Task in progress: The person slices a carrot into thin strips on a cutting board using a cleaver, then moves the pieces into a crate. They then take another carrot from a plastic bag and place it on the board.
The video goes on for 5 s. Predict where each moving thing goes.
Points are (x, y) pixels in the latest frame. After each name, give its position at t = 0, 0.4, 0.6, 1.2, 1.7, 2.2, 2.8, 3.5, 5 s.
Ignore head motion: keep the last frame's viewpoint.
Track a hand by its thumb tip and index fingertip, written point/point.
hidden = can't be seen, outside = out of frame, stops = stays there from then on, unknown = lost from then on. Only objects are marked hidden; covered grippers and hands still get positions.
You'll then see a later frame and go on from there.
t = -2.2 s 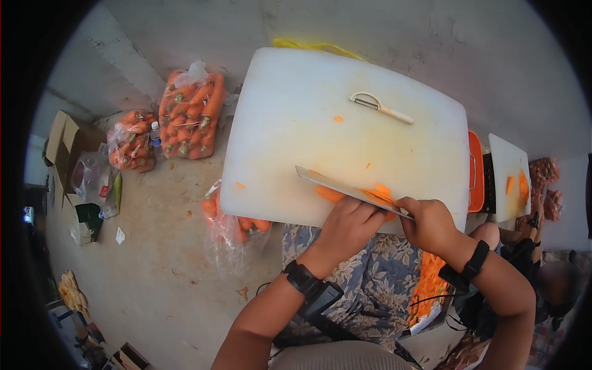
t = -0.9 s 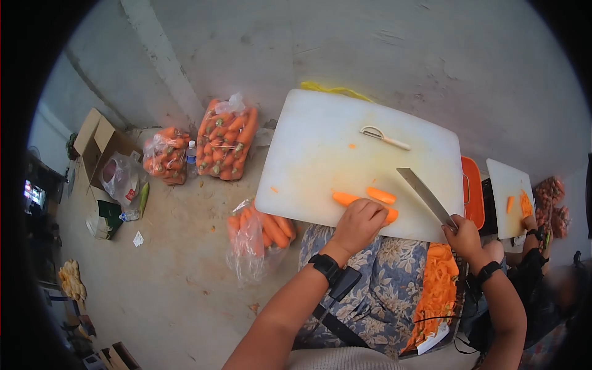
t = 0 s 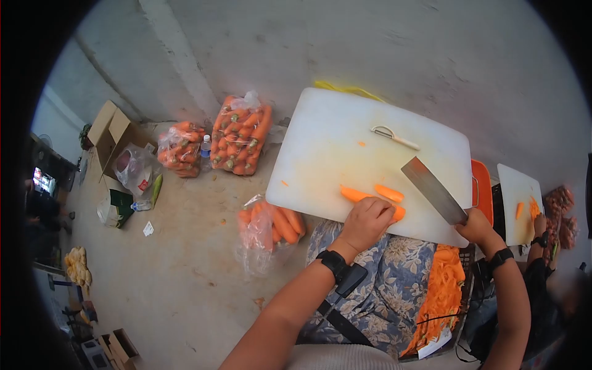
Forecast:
steel cleaver with wooden handle: (438, 194) (438, 192) (439, 192) (440, 194) (440, 192) (439, 192) (438, 194) (376, 207) (369, 221)
right hand: (458, 228)/(459, 220) (460, 227)/(460, 220) (457, 228)/(460, 222) (458, 228)/(460, 220) (458, 227)/(460, 219) (457, 228)/(460, 217) (455, 230)/(459, 220) (427, 229)/(421, 211) (426, 234)/(418, 217)

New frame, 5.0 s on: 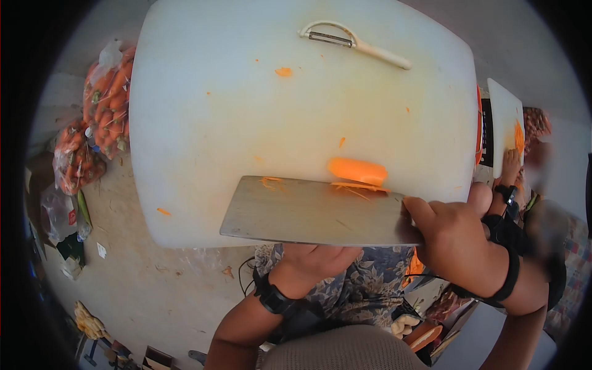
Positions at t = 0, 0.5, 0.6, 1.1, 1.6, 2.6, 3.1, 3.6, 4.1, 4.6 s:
steel cleaver with wooden handle: (326, 213) (326, 220) (337, 229) (347, 235) (321, 212) (332, 218) (339, 219) (307, 212) (325, 221) (325, 222)
left hand: (353, 229)/(360, 216) (352, 229)/(358, 216) (357, 235)/(358, 218) (345, 249)/(347, 227) (353, 231)/(360, 222) (351, 219)/(359, 210) (349, 229)/(358, 221) (349, 226)/(358, 224) (351, 228)/(355, 218) (353, 233)/(357, 219)
right hand: (422, 232)/(413, 208) (427, 239)/(408, 206) (434, 243)/(418, 211) (434, 241)/(425, 214) (419, 228)/(418, 221) (425, 245)/(426, 236) (429, 244)/(430, 237) (399, 224)/(394, 203) (425, 249)/(420, 227) (423, 249)/(423, 238)

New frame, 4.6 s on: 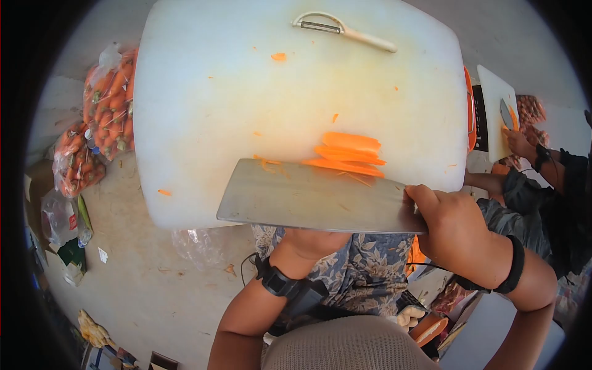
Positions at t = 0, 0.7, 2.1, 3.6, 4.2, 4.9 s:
steel cleaver with wooden handle: (324, 198) (299, 180) (318, 197) (316, 198) (304, 184) (294, 167)
left hand: (352, 208)/(355, 192) (346, 200)/(355, 194) (355, 216)/(361, 205) (331, 204)/(332, 191) (335, 206)/(344, 199) (333, 196)/(341, 186)
right hand: (423, 220)/(422, 208) (398, 206)/(387, 180) (422, 223)/(417, 208) (421, 229)/(408, 199) (399, 214)/(400, 204) (392, 194)/(390, 186)

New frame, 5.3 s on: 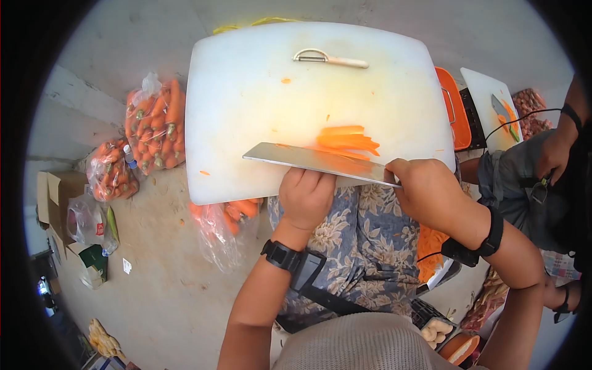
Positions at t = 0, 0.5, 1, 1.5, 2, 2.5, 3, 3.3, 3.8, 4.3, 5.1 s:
steel cleaver with wooden handle: (326, 163) (325, 161) (295, 156) (309, 137) (349, 154) (362, 132) (419, 122) (421, 126) (403, 108) (420, 116) (420, 116)
long peeled carrot: (290, 164) (288, 165) (302, 160) (317, 154) (290, 157) (324, 158) (347, 160) stops
left hand: (330, 171)/(332, 160) (328, 173)/(332, 163) (329, 171)/(333, 162) (332, 173)/(336, 158) (326, 179)/(331, 162) (332, 189)/(337, 166) (272, 209)/(257, 193) (273, 205)/(258, 188) (285, 208)/(269, 188) (312, 175)/(287, 128) (269, 186)/(227, 155)
right hand: (403, 187)/(395, 179) (402, 186)/(399, 177) (368, 174)/(365, 164) (372, 165)/(373, 163) (412, 177)/(408, 173) (417, 176)/(413, 171) (444, 165)/(452, 148) (441, 166)/(454, 144) (428, 145)/(438, 122) (431, 159)/(434, 143) (421, 154)/(418, 133)

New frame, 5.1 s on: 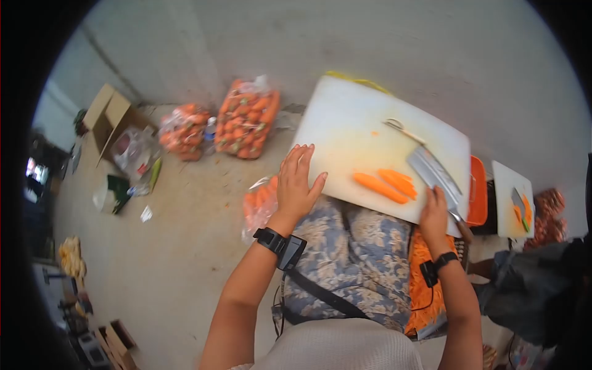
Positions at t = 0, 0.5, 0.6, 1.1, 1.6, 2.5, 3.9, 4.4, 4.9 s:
partly filled clear plastic bag of carrots: (263, 205) (268, 201) (270, 204) (278, 223) (225, 293) (495, 331) (443, 301) (455, 315) (458, 323)
left hand: (325, 181)/(310, 150) (279, 224)/(249, 213) (268, 224)/(251, 216) (248, 243)/(250, 236) (183, 319)/(158, 276) (492, 353)/(502, 347) (430, 277)/(424, 275) (484, 297)/(488, 286) (450, 295)/(454, 287)
right hand: (430, 206)/(431, 189) (429, 208)/(429, 190) (430, 214)/(431, 197) (335, 250)/(331, 230) (313, 288)/(309, 262) (453, 335)/(462, 326) (441, 309)/(441, 306) (498, 339)/(496, 337) (485, 356)/(503, 357)

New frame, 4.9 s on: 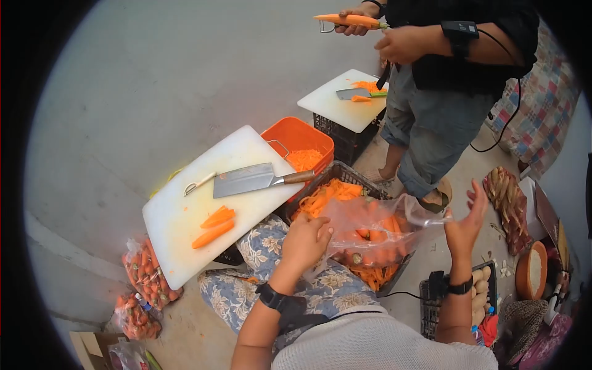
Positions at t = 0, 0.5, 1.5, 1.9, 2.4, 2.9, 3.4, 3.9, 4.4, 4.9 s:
partly filled clear plastic bag of carrots: (370, 233) (367, 228) (368, 228) (375, 233) (374, 239) (372, 232) (364, 232) (367, 235) (369, 236) (412, 224)
left hand: (328, 230)/(326, 221) (350, 246)/(352, 239) (357, 224)/(365, 202) (373, 219)/(375, 211) (357, 219)/(356, 212) (369, 230)/(371, 214) (339, 232)/(336, 209) (343, 230)/(327, 219) (335, 234)/(340, 228) (375, 237)/(382, 226)
right hand: (446, 210)/(464, 186) (391, 245)/(389, 233) (364, 246)/(367, 240) (384, 253)/(390, 243) (400, 273)/(394, 269) (404, 234)/(409, 211) (392, 215)/(394, 197) (394, 252)/(400, 240) (411, 237)/(406, 233) (451, 204)/(445, 201)

